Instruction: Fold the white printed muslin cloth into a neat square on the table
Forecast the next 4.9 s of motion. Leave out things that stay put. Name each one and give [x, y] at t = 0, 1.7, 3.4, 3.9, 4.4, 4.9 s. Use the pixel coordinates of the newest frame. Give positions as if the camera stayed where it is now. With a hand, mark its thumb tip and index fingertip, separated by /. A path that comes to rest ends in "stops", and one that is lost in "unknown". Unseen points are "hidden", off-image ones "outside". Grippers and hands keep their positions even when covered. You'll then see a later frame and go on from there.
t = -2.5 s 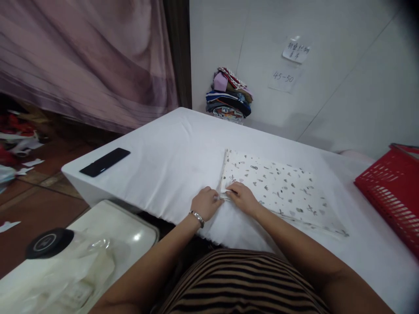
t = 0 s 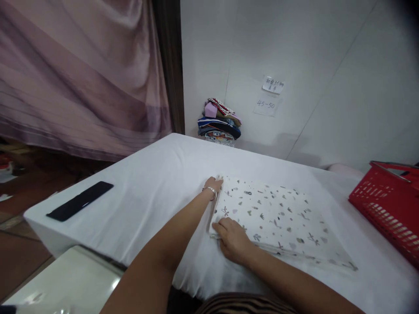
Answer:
white printed muslin cloth: [275, 218] [272, 216] [247, 212] [253, 211] [258, 201] [265, 198]
right hand: [225, 240]/[212, 228] [223, 240]/[214, 230] [301, 190]/[302, 189] [306, 186]/[307, 184] [304, 187]/[310, 184] [330, 221]/[330, 216]

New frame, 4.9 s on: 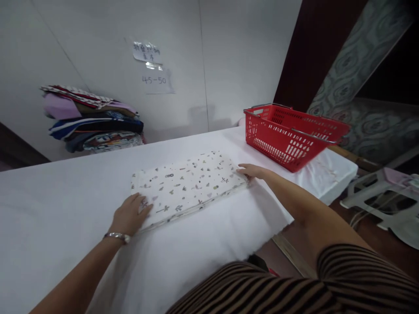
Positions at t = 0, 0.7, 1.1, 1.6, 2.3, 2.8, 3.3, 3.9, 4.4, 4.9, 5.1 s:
left hand: [149, 205]/[145, 199] [177, 196]/[173, 190] [244, 183]/[241, 179] [243, 183]/[242, 184] [242, 181]/[242, 185] [242, 180]/[242, 185] [242, 180]/[242, 184] [244, 187]/[244, 187] [204, 206]/[211, 198] [168, 223]/[177, 212] [173, 223]/[177, 212]
right hand: [236, 171]/[238, 166] [249, 183]/[247, 173] [247, 184]/[246, 173] [248, 183]/[246, 175] [247, 182]/[245, 173] [247, 183]/[245, 174] [248, 183]/[246, 175] [245, 183]/[243, 177] [248, 184]/[245, 178] [250, 184]/[248, 176] [251, 185]/[248, 176]

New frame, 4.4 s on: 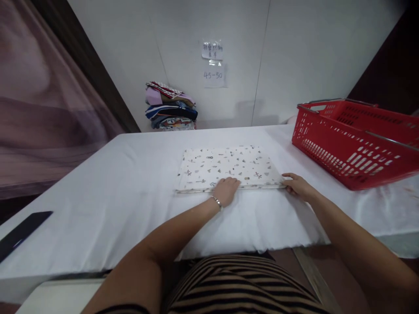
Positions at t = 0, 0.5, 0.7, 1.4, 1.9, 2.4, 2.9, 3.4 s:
left hand: [232, 188]/[240, 184] [202, 191]/[209, 186] [205, 192]/[210, 186] [218, 189]/[219, 191] [183, 190]/[187, 190] [177, 184]/[175, 183] [180, 185]/[180, 184] [180, 186]/[180, 186]
right hand: [281, 182]/[280, 177] [285, 184]/[283, 176] [286, 185]/[285, 175] [249, 187]/[245, 190] [232, 184]/[233, 189] [204, 183]/[207, 191] [189, 162]/[188, 162] [184, 158]/[186, 156]

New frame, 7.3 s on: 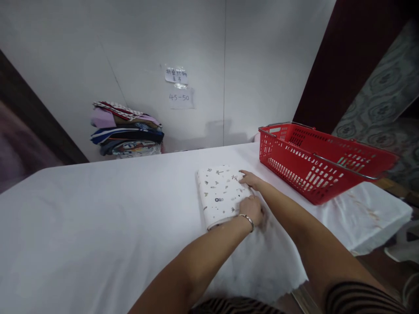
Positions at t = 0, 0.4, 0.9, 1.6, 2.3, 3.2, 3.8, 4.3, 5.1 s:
white printed muslin cloth: [225, 194] [228, 192] [226, 192] [226, 194] [213, 203] [192, 201] [192, 198] [195, 196] [193, 200]
left hand: [262, 210]/[259, 203] [225, 215]/[225, 205] [213, 224]/[215, 215] [208, 226]/[211, 219] [177, 218]/[183, 205] [165, 192]/[167, 186] [200, 227]/[203, 213] [193, 223]/[199, 213] [168, 230]/[179, 218]
right hand: [238, 183]/[240, 171] [243, 191]/[249, 177] [252, 198]/[255, 184] [251, 203]/[255, 191] [233, 227]/[243, 202] [226, 191]/[230, 193] [227, 193]/[235, 196] [227, 190]/[230, 192] [224, 203]/[231, 206]

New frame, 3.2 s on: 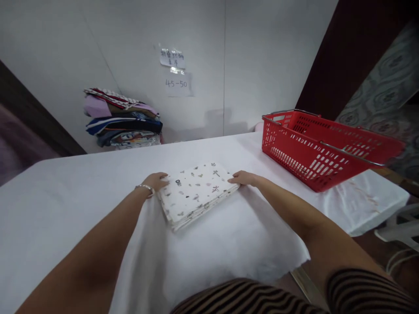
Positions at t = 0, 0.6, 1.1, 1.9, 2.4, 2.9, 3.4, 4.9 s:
left hand: [167, 183]/[169, 176] [205, 215]/[207, 202] [198, 212]/[203, 202] [174, 219]/[184, 207] [195, 216]/[198, 203] [192, 212]/[198, 203] [180, 220]/[184, 208] [157, 221]/[160, 227]
right hand: [229, 180]/[233, 182] [230, 182]/[237, 185] [230, 179]/[233, 181] [227, 192]/[234, 195] [237, 202]/[229, 194] [236, 198]/[228, 194] [236, 199]/[229, 196] [164, 221]/[165, 221]

